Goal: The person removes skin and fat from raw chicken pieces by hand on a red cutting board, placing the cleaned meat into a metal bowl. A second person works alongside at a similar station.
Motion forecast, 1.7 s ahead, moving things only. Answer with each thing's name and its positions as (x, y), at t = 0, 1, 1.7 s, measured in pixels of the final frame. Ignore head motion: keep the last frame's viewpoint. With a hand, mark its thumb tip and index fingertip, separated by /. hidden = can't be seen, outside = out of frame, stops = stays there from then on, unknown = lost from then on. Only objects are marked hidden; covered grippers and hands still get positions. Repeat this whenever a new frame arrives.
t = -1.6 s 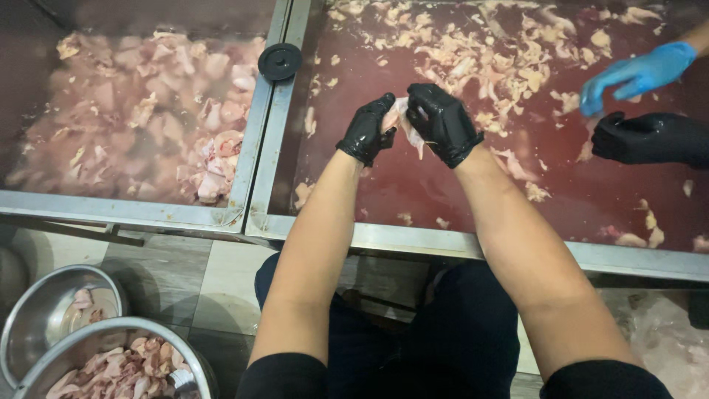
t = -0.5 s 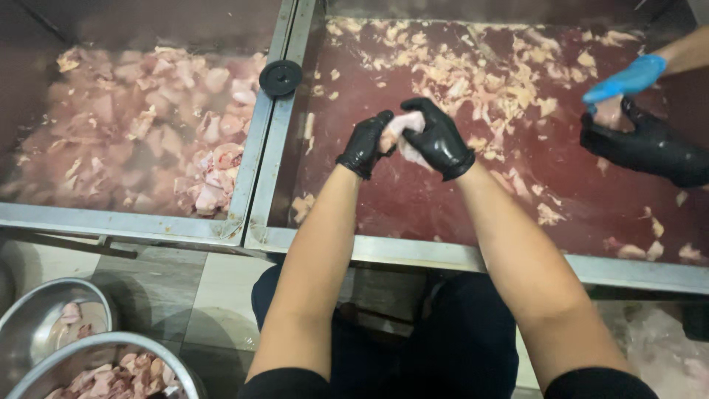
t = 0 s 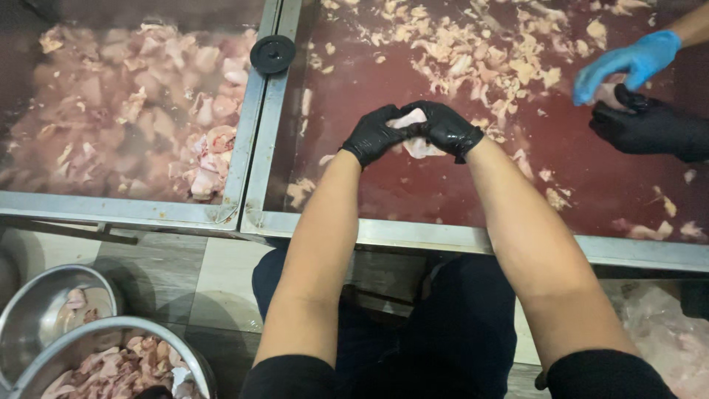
raw chicken wing: (414, 131) (392, 101) (398, 101)
left hand: (407, 127)/(400, 122) (394, 113)/(392, 111) (389, 104)/(391, 108)
right hand: (405, 127)/(400, 117) (398, 107)/(395, 86) (453, 89)/(438, 107)

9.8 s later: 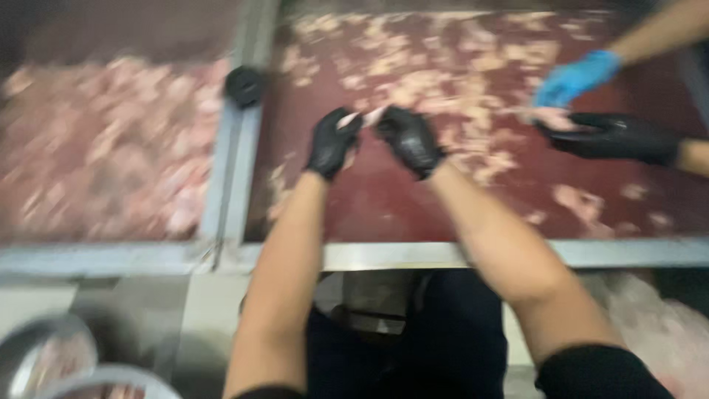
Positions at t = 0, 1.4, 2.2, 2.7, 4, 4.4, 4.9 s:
raw chicken wing: (361, 120) (353, 134) (374, 120) (368, 119) (361, 120) (374, 130) (376, 131)
left hand: (358, 118)/(358, 124) (352, 132)/(345, 141) (377, 116)/(373, 124) (372, 111)/(361, 121) (373, 115)/(367, 117) (376, 128)/(376, 128) (373, 131)/(373, 129)
right hand: (378, 127)/(377, 121) (427, 103)/(434, 115) (377, 130)/(377, 128) (381, 121)/(390, 134) (375, 123)/(379, 125) (378, 135)/(384, 139) (385, 146)/(386, 147)

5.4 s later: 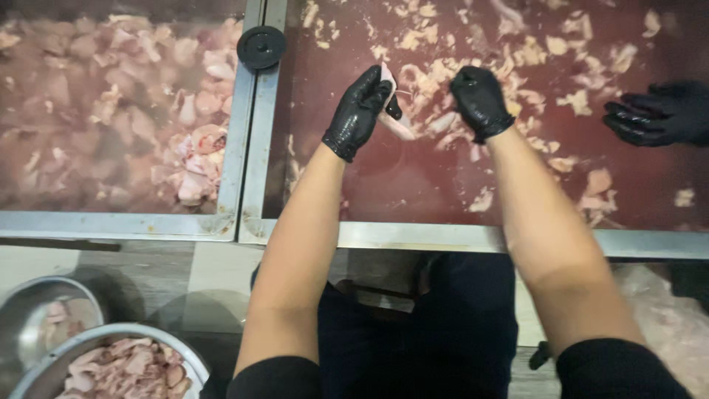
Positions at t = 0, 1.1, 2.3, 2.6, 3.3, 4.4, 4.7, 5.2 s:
raw chicken wing: (392, 102) (406, 125) hidden hidden (394, 124) (387, 88) (386, 98) (389, 87)
left hand: (388, 85)/(393, 82) (411, 113)/(419, 101) unknown
right hand: (446, 88)/(448, 89) (411, 106)/(419, 108) unknown

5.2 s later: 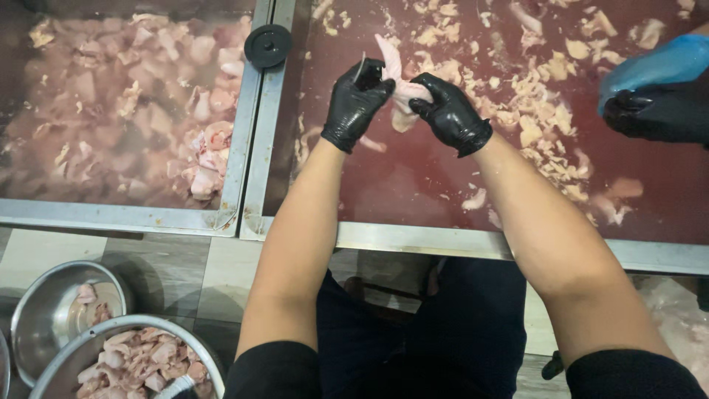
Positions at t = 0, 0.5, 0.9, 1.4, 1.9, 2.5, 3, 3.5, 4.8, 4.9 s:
raw chicken wing: (400, 84) (408, 86) (416, 109) (429, 96) (426, 98) (424, 99) (412, 79) (387, 74) (413, 81) (416, 89)
left hand: (388, 84)/(385, 72) (393, 83)/(387, 71) (371, 78)/(355, 37) (408, 108)/(399, 118) (407, 132)/(404, 140) (397, 100)/(400, 106) (367, 65)/(386, 88) (386, 84)/(386, 88) (411, 93)/(418, 88) (413, 97)/(420, 89)
right hand: (411, 104)/(409, 91) (415, 103)/(412, 90) (425, 84)/(408, 86) (443, 64)/(420, 62) (428, 81)/(439, 49) (425, 77)/(436, 62) (434, 73)/(433, 65) (439, 92)/(432, 92) (426, 86)/(428, 76) (435, 76)/(438, 70)

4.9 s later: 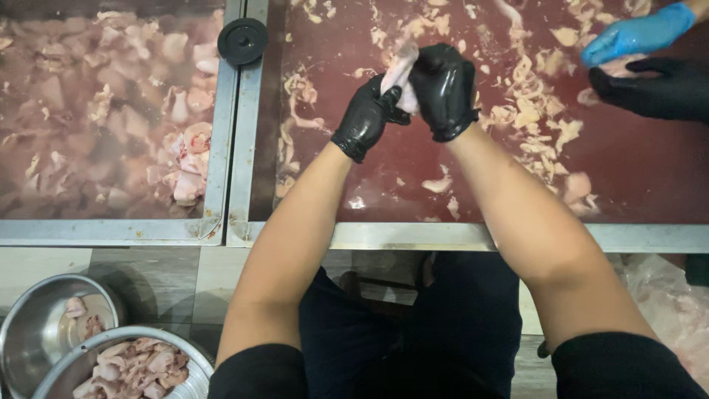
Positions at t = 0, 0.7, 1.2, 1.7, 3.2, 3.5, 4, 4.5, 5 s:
raw chicken wing: (400, 78) (393, 68) (398, 69) (390, 66) (376, 60) (390, 71) (352, 53) (384, 88) (393, 93)
left hand: (397, 86)/(404, 77) (384, 76)/(390, 77) (389, 78)/(397, 76) (381, 76)/(387, 82) (387, 74)/(390, 67) (394, 81)/(399, 73) (361, 67)/(350, 45) (371, 66)/(378, 45) (395, 91)/(397, 74)
right hand: (418, 64)/(421, 57) (418, 63)/(417, 55) (443, 50)/(438, 61) (428, 57)/(422, 50) (398, 65)/(402, 69) (438, 32)/(428, 47) (440, 70)/(434, 79) (400, 74)/(394, 61) (406, 71)/(402, 68)

